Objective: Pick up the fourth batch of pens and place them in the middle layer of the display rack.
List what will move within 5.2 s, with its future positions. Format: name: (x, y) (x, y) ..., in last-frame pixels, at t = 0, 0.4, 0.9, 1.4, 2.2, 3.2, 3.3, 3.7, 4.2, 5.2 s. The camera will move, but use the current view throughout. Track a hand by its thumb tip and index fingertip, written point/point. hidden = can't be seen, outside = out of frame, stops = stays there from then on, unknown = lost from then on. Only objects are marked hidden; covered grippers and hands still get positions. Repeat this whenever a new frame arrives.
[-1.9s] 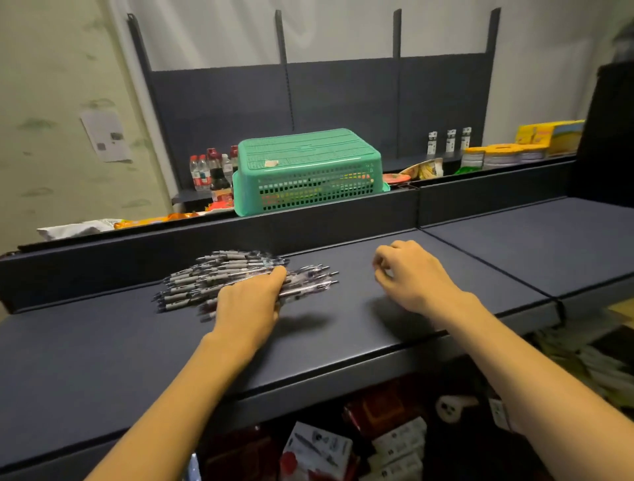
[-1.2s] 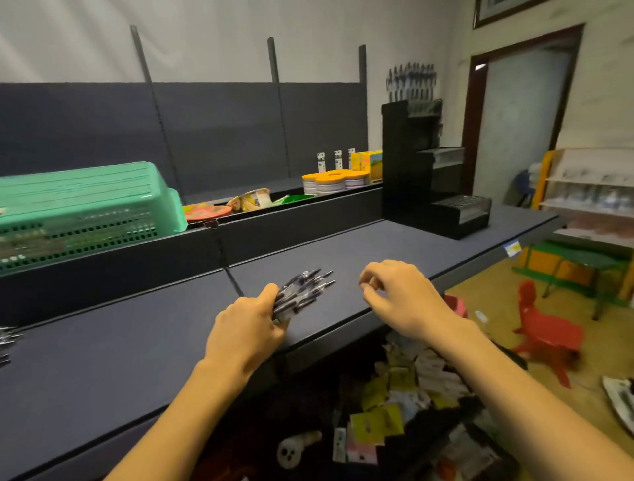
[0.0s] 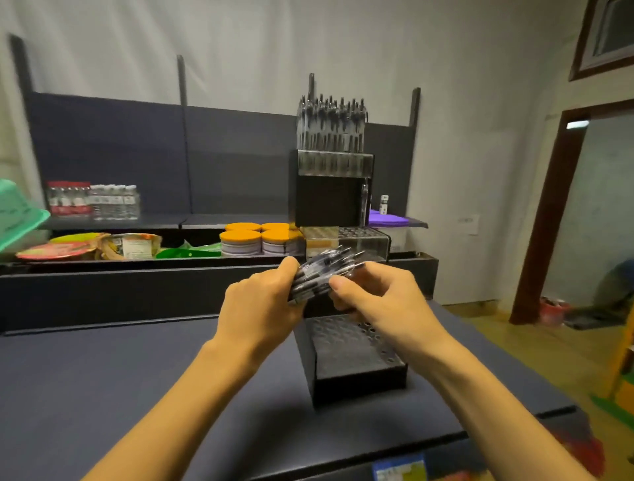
bunch of grey gel pens: (315, 276) (327, 242) (314, 204) (316, 197) (315, 198) (315, 195) (315, 195) (315, 195) (305, 197) (307, 198)
grey gel pen: hidden hidden (366, 194) (385, 177) (363, 197) stops
grey gel pen: hidden hidden hidden hidden hidden hidden hidden (339, 192) (378, 181) (355, 194)
left hand: (305, 294)/(292, 282) (324, 257)/(308, 251) (313, 219)/(306, 213) (316, 210)/(309, 203) (315, 212)/(309, 204) (316, 210)/(308, 200) (317, 211)/(308, 200) (317, 214)/(307, 205) (310, 214)/(299, 206) (310, 214)/(301, 206)
right hand: (333, 276)/(329, 278) (356, 237)/(346, 236) (394, 185)/(384, 189) (400, 155)/(390, 152) (362, 173)/(366, 153) (339, 191)/(337, 188) (342, 191)/(337, 190) (350, 180)/(344, 184) (394, 157)/(390, 155) (352, 180)/(347, 155)

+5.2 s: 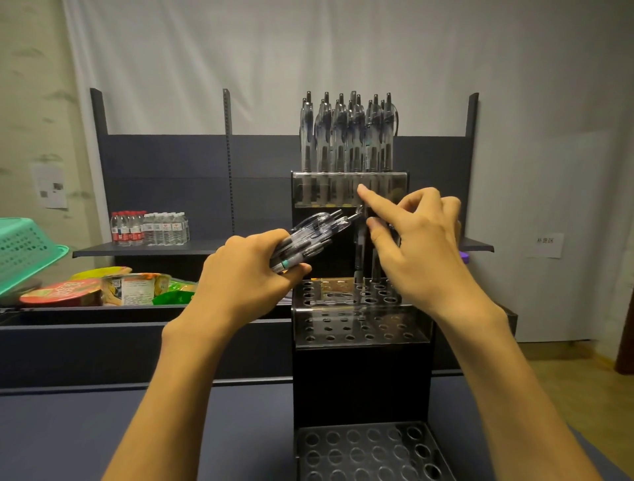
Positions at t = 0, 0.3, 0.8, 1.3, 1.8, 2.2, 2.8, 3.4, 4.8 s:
bunch of grey gel pens: (307, 241) (304, 242) (309, 243) (312, 245) (291, 243) (297, 245) (296, 246) (297, 247) (282, 246)
grey gel pen: hidden hidden hidden (336, 230) (382, 221) (371, 238) (345, 249) (334, 255) (334, 255)
left hand: (310, 265)/(298, 251) (308, 264)/(296, 256) (314, 268)/(303, 255) (325, 267)/(310, 258) (300, 265)/(280, 265) (306, 267)/(290, 261) (304, 266)/(285, 261) (304, 267)/(286, 263) (297, 263)/(278, 261)
right hand: (372, 213)/(364, 176) (361, 223)/(354, 188) (356, 213)/(359, 199) (380, 196)/(370, 198) (444, 175)/(436, 176) (405, 181)/(406, 174) (355, 216)/(351, 183) (360, 222)/(345, 198) (373, 196)/(362, 196)

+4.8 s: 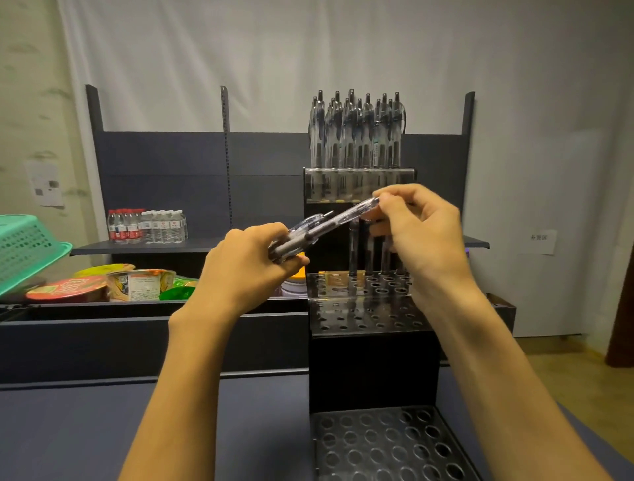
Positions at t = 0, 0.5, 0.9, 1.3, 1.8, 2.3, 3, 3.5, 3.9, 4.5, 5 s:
bunch of grey gel pens: (295, 240) (292, 238) (290, 238) (290, 237) (296, 241) (293, 250) (278, 247) (276, 246) (277, 246) (281, 239) (326, 250)
grey gel pen: (332, 223) (362, 221) (337, 241) stops
grey gel pen: hidden hidden hidden hidden (299, 232) (322, 223) (356, 222) (321, 238) stops
left hand: (309, 257)/(291, 255) (309, 258)/(290, 249) (307, 259)/(289, 247) (305, 256)/(289, 245) (315, 263)/(297, 251) (318, 266)/(298, 252) (300, 264)/(284, 250) (296, 262)/(282, 252) (299, 263)/(284, 251) (303, 253)/(293, 246) (363, 268)/(343, 257)
right hand: (385, 192)/(373, 192) (393, 156)/(384, 157) (345, 183)/(339, 185) (329, 199)/(323, 195) (334, 204)/(329, 213) (381, 184)/(373, 194) (394, 158)/(386, 161) (325, 184)/(321, 188) (319, 191)/(315, 191) (321, 215)/(318, 215) (358, 219)/(350, 223)

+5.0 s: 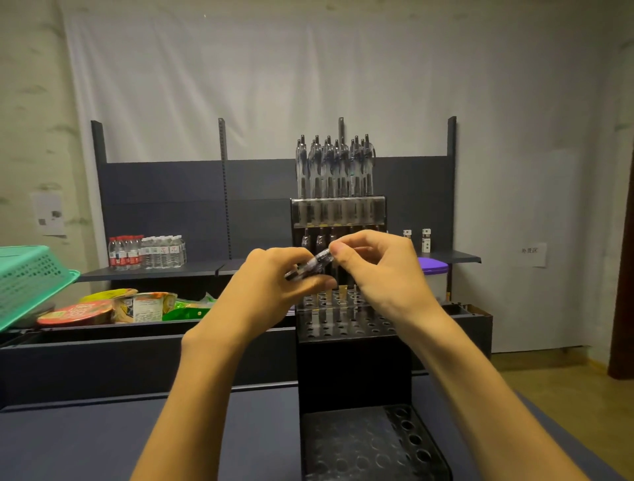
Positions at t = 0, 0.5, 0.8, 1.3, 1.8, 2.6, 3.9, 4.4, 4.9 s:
bunch of grey gel pens: (307, 267) (294, 279) (306, 276) (310, 277) (308, 275) (311, 276) hidden hidden hidden
grey gel pen: (315, 262) (361, 255) (416, 241) (397, 247) (387, 251) (385, 264) (385, 270) stops
grey gel pen: hidden hidden hidden hidden hidden hidden (393, 240) (373, 250) (367, 253)
left hand: (336, 280)/(324, 272) (326, 284)/(309, 279) (338, 281)/(317, 271) (340, 280)/(324, 268) (338, 281)/(322, 266) (341, 282)/(323, 266) (300, 282)/(291, 273) (293, 292)/(287, 287) (293, 291)/(286, 287)
right hand: (333, 240)/(327, 244) (417, 216)/(407, 223) (461, 190)/(455, 194) (406, 196)/(401, 201) (387, 194)/(388, 192) (376, 219)/(382, 218) (422, 183)/(418, 189) (377, 196)/(378, 193) (365, 207)/(367, 192)

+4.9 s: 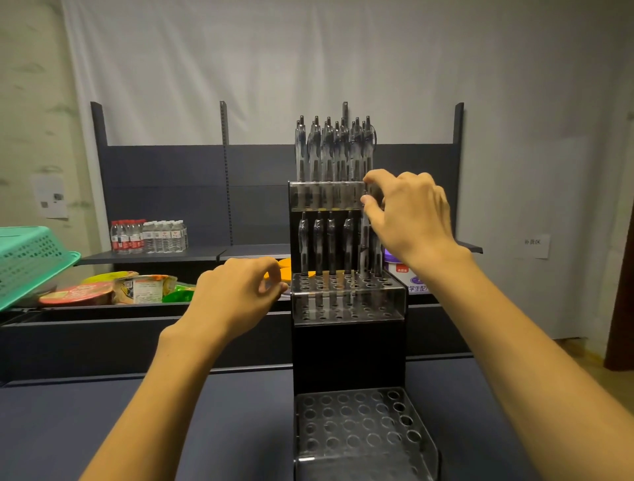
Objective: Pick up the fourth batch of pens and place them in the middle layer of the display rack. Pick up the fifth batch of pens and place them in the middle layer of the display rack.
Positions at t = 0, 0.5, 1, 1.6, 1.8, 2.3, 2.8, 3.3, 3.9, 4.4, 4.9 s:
left hand: (289, 274)/(282, 271) (292, 270)/(285, 267) (281, 290)/(271, 286) (6, 396)/(4, 391) outside outside outside outside outside outside outside
right hand: (363, 191)/(366, 176) (357, 203)/(364, 205) (313, 226)/(321, 226) (16, 349)/(46, 339) outside outside outside outside outside outside outside

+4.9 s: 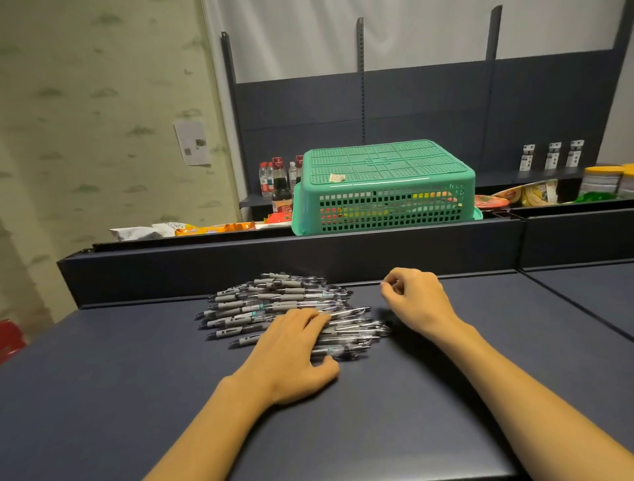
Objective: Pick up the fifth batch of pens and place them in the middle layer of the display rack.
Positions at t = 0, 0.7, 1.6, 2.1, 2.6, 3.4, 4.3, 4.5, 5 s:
bunch of grey gel pens: (332, 340) (341, 327) (344, 317) (296, 338) (296, 333) (339, 309) outside outside outside
left hand: (335, 356)/(336, 307) (344, 345)/(341, 327) (333, 341)/(325, 336) (279, 347)/(278, 327) (278, 350)/(268, 334) (340, 328)/(327, 306) outside outside outside
right hand: (383, 283)/(382, 288) (390, 278)/(388, 284) (412, 268)/(409, 272) (408, 276)/(406, 282) (408, 280)/(405, 287) (451, 297)/(450, 306) outside outside outside

